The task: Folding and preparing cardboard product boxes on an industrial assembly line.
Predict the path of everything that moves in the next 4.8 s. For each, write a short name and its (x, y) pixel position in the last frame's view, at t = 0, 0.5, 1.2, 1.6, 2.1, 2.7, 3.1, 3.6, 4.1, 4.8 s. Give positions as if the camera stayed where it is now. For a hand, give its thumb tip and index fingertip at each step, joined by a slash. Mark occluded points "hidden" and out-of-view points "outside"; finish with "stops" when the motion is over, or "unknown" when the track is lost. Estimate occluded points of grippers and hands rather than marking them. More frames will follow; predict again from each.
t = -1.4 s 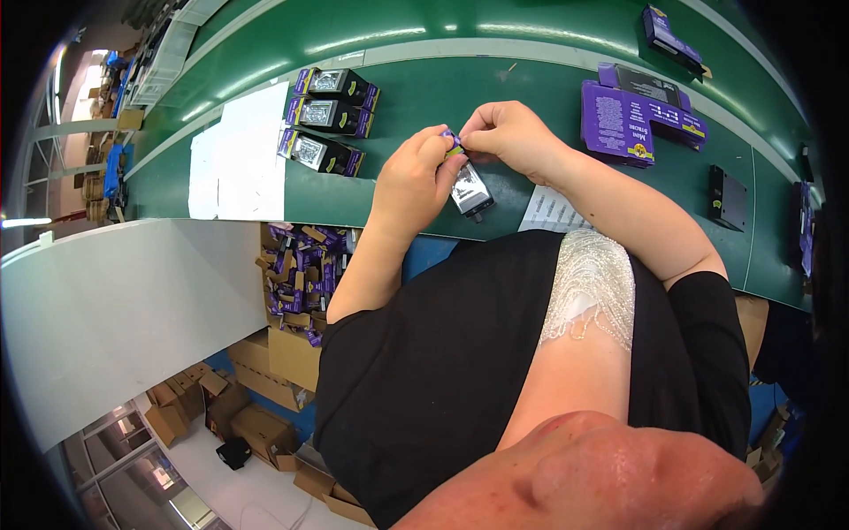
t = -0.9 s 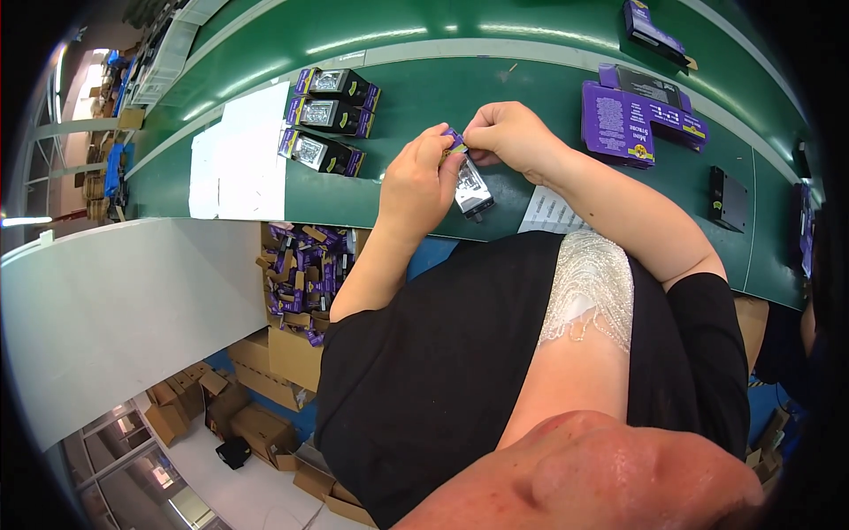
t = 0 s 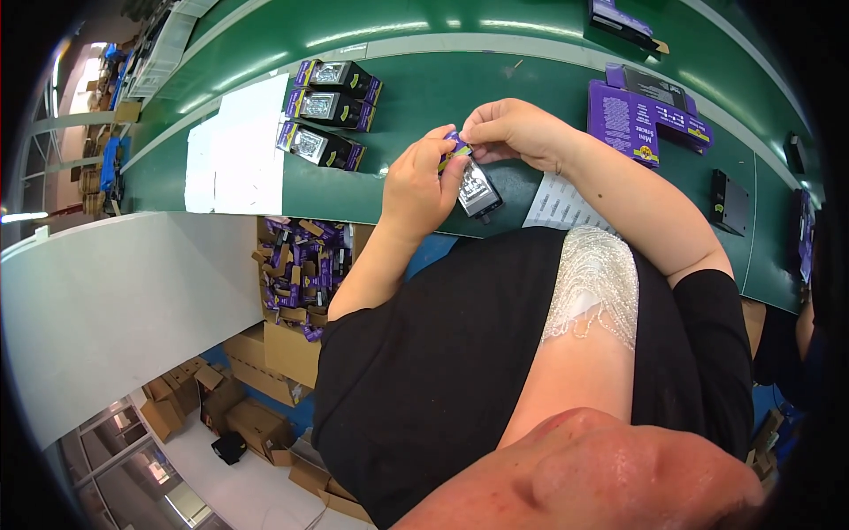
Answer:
black and purple product box: (474, 184) (471, 187) (472, 188) (471, 189) (472, 186) (419, 199) (317, 177) (320, 167) stops
purple cardboard product box: (624, 24) (624, 24) (624, 24) (624, 24) (624, 24) outside (436, 21) (491, 106) (508, 108) (461, 143)
black mini strobe light: (795, 152) (795, 152) (795, 152) (795, 152) (795, 152) (795, 152) (795, 152) (795, 152) (716, 74) (499, 102)
left hand: (460, 162)/(450, 145) (459, 166)/(453, 150) (459, 166)/(454, 151) (460, 166)/(449, 153) (458, 168)/(453, 152) (399, 208)/(406, 177) (298, 197)/(289, 164) (457, 133)/(427, 80) (480, 136)/(450, 91) (454, 168)/(434, 121)
right hand: (465, 136)/(466, 141) (468, 144)/(469, 145) (476, 148)/(475, 151) (475, 149)/(473, 152) (476, 145)/(473, 146) (460, 23)/(453, 13) (479, 38)/(463, 27) (514, 97)/(481, 66) (710, 62)/(731, 90) (538, 108)/(517, 53)

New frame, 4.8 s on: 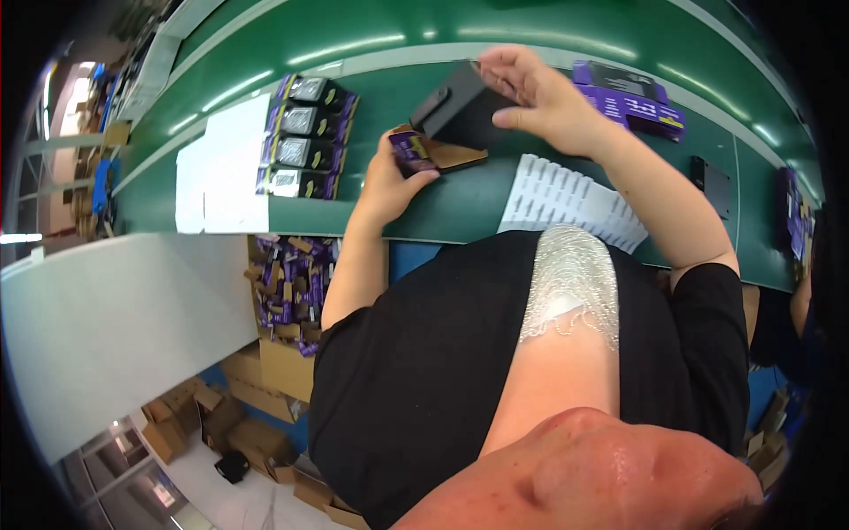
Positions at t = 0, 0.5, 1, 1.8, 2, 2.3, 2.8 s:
purple cardboard product box: (432, 152) (431, 160) (420, 152) (758, 93) (800, 201) (793, 223) (778, 225)
black mini strobe light: (462, 109) (450, 155) (440, 143) (781, 126) (806, 211) (800, 228) (783, 228)
right hand: (502, 111)/(478, 60) (475, 154)/(435, 119) (517, 136)/(478, 84) (764, 155)/(788, 147) (799, 221)/(815, 235) (793, 242)/(808, 250) (779, 244)/(794, 244)

